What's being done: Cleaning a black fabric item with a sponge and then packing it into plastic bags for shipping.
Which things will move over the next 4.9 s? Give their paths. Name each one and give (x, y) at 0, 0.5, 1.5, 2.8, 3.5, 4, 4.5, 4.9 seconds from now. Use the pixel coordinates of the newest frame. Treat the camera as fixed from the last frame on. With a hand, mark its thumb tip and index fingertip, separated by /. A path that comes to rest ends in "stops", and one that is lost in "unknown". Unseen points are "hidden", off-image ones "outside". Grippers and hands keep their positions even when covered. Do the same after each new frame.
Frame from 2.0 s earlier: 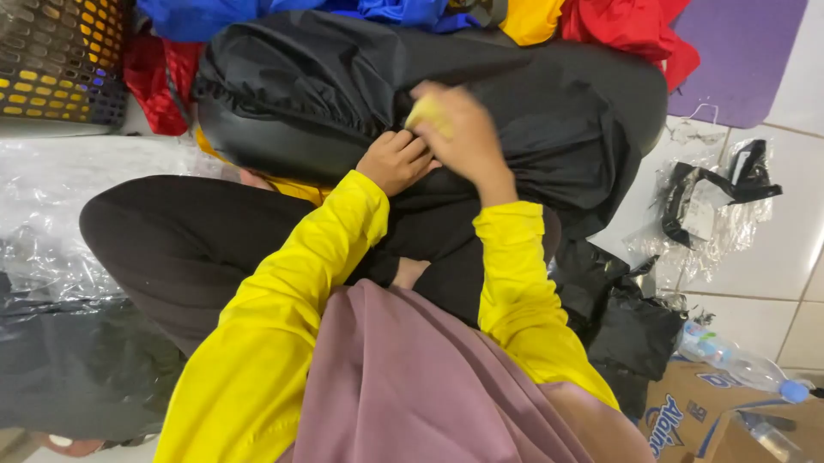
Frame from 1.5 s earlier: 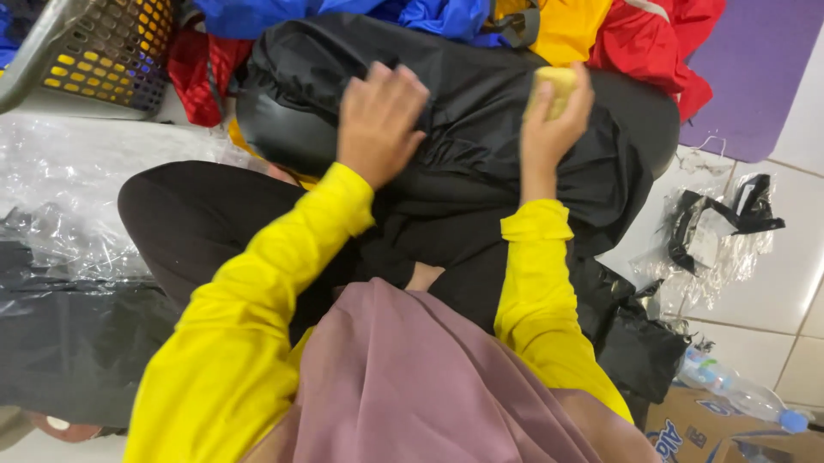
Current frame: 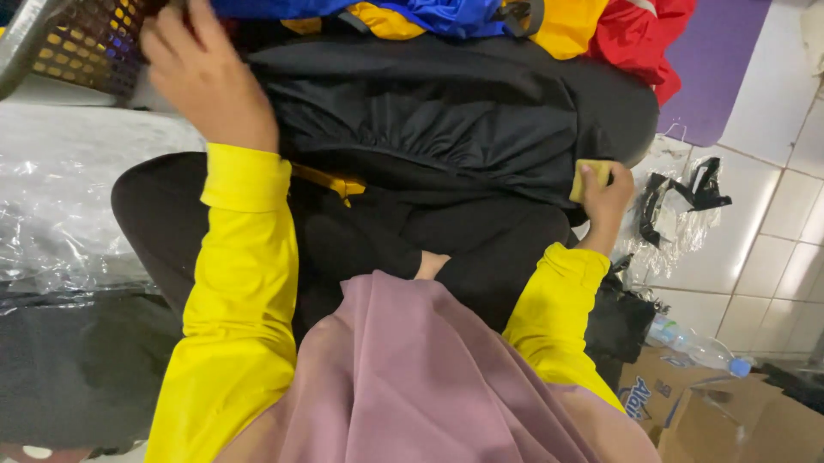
black fabric cover: (412, 109) (441, 97) (484, 107) (501, 98) (488, 102) stops
yellow sponge: (591, 180) (609, 99) (661, 180) (653, 118) (532, 92) (605, 90) (655, 103) (564, 103)
left hand: (209, 23)/outside (443, 146)/(454, 128) (539, 171)/(548, 166) (554, 117)/(574, 110) (490, 123)/(482, 53) (488, 126)/(476, 54) stops
right hand: (587, 165)/(601, 167) (612, 81)/(627, 94) (668, 168)/(673, 177) (655, 108)/(678, 97) (530, 96)/(533, 66) (606, 84)/(634, 82) (658, 97)/(677, 100) (554, 111)/(573, 94)

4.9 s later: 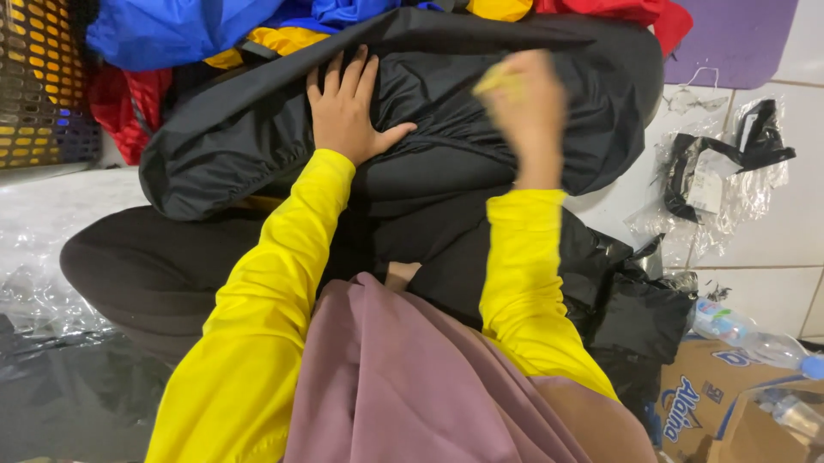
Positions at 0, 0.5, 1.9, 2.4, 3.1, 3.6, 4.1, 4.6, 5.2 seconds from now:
black fabric cover: (412, 96) (399, 89) (336, 127) (331, 121) (352, 116) (361, 119) (362, 136) (441, 107) (458, 107)
yellow sponge: (500, 84) (408, 113) (350, 96) (242, 135) (331, 124) (395, 116) (288, 195) (509, 144) (395, 83)
left hand: (414, 124)/(376, 58) (403, 146)/(392, 121) (281, 150)/(256, 92) (271, 153)/(197, 59) (280, 162)/(209, 69) (180, 176)/(116, 123) (138, 143)/(117, 82) (427, 166)/(420, 124) (371, 167)/(351, 127)
right hand: (491, 95)/(507, 72) (401, 122)/(398, 97) (348, 104)/(354, 77) (238, 140)/(231, 119) (305, 32)/(303, 9) (392, 108)/(396, 93) (280, 188)/(281, 174) (528, 135)/(538, 127) (400, 86)/(396, 59)

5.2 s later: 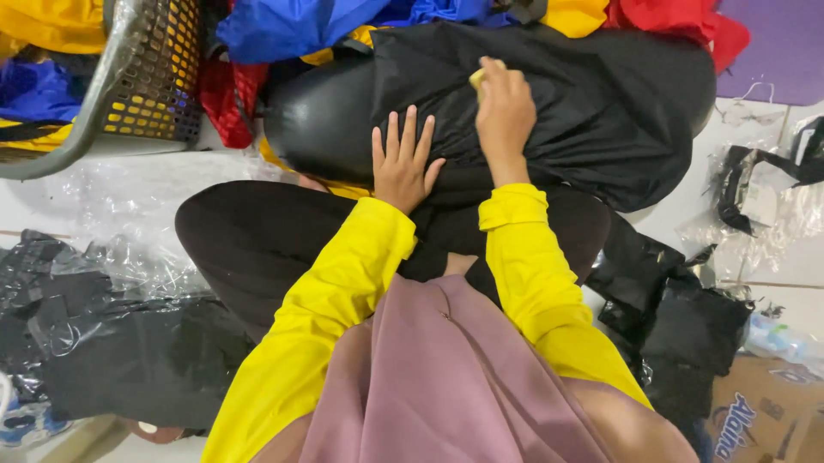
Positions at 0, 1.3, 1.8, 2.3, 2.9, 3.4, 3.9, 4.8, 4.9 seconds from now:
black fabric cover: (534, 103) (524, 105) (501, 100) (514, 99) (505, 103) (489, 92) (470, 85) stops
yellow sponge: (480, 78) (652, 241) (629, 221) (625, 202) (628, 154) (517, 157) (603, 144) (632, 60) (645, 85)
left hand: (445, 157)/(433, 118) (494, 182)/(489, 143) (637, 98)/(653, 73) unknown
right hand: (485, 81)/(484, 57) (691, 207)/(706, 204) (648, 200)/(673, 166) (676, 176)/(678, 163) (630, 135)/(652, 112) (507, 154)/(512, 128) (617, 138)/(634, 100) (621, 62)/(645, 35) (646, 73)/(687, 52)

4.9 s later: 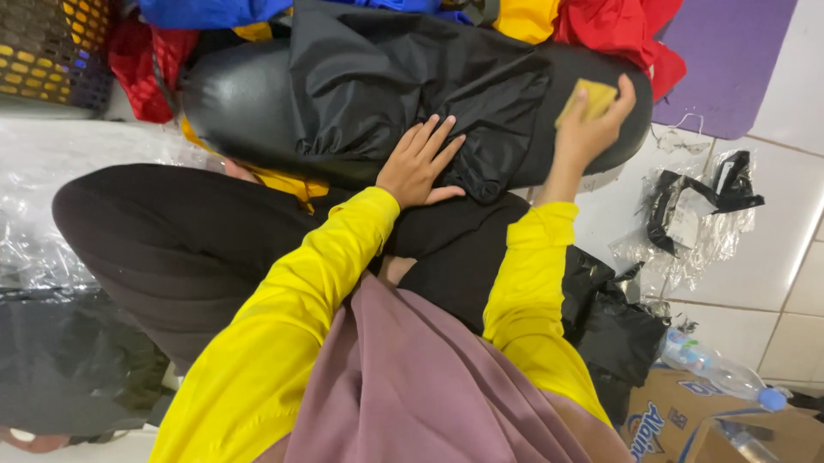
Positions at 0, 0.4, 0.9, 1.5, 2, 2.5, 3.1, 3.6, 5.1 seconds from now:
black fabric cover: (415, 84) (412, 95) (420, 95) (414, 89) (411, 97) (348, 103) (385, 141) (391, 128) (397, 129)
yellow sponge: (587, 103) (590, 117) (590, 117) (590, 117) (590, 117) (590, 117) (590, 117) (590, 117) (551, 100)
left hand: (467, 191)/(465, 136) (451, 166)/(444, 147) (429, 150)/(462, 132) (425, 152)/(459, 127) (456, 189)/(458, 139) (339, 118)/(338, 126) (333, 137)/(273, 116) (298, 96)/(281, 87) (340, 128)/(277, 105)
right hand: (587, 91)/(624, 75) (509, 154)/(526, 133) (555, 83)/(569, 59) (597, 17)/outside (482, 165)/(546, 137) (356, 187)/(381, 142) (466, 125)/(476, 103) (457, 58)/(469, 51) (535, 112)/(568, 90)

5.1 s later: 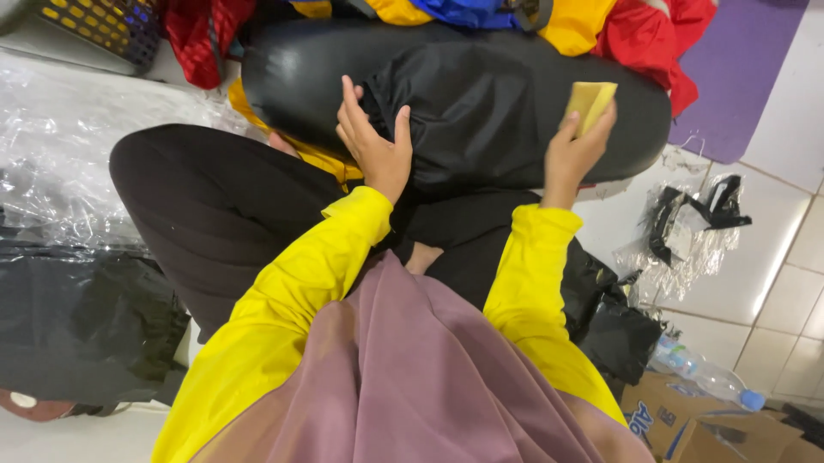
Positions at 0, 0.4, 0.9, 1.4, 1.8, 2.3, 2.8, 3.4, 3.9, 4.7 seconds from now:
black fabric cover: (457, 116) (470, 103) (484, 113) (499, 100) (532, 143) (533, 147) (449, 87) (427, 88) (426, 80) (412, 76)
yellow sponge: (590, 107) (471, 108) (564, 93) (635, 149) (620, 180) (599, 222) (554, 164) (470, 141) (437, 114) (461, 90)
left hand: (401, 110)/(347, 79) (430, 95)/(386, 56) (427, 99)/(425, 55) (435, 80)/(435, 65) (559, 243)/(575, 236) (427, 113)/(433, 87) (436, 137)/(423, 95) (458, 190)/(461, 160) (482, 212)/(486, 180) (445, 185)/(449, 120)
right hand: (575, 117)/(609, 99) (473, 112)/(473, 121) (569, 92)/(568, 103) (614, 144)/(631, 150) (563, 216)/(574, 200) (561, 206)/(604, 190) (532, 154)/(551, 142) (462, 149)/(465, 115) (438, 123)/(425, 105) (477, 74)/(469, 49)

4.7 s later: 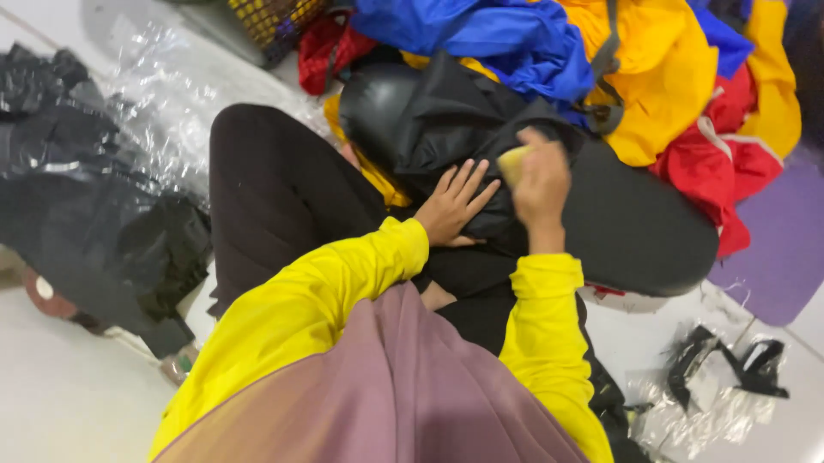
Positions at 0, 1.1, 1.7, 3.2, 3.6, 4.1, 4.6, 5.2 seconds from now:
black fabric cover: (476, 141) (501, 159) (511, 165) (515, 167) (511, 172) (512, 178) (539, 169) (528, 177)
yellow sponge: (514, 163) (508, 203) (506, 196) (498, 153) (547, 156) (605, 200) (644, 216) (553, 155)
left hand: (474, 243)/(496, 186) (447, 141)/(442, 143) (478, 196)/(477, 145) (471, 200)/(470, 148) (473, 200)/(469, 149) (469, 180)/(470, 128) (499, 183)/(520, 184) (496, 182)/(510, 143)
right hand: (531, 153)/(530, 132) (499, 195)/(535, 175) (507, 202)/(518, 185) (507, 158)/(514, 156) (548, 159)/(552, 150) (619, 191)/(621, 187) (669, 230)/(673, 222) (560, 160)/(565, 155)

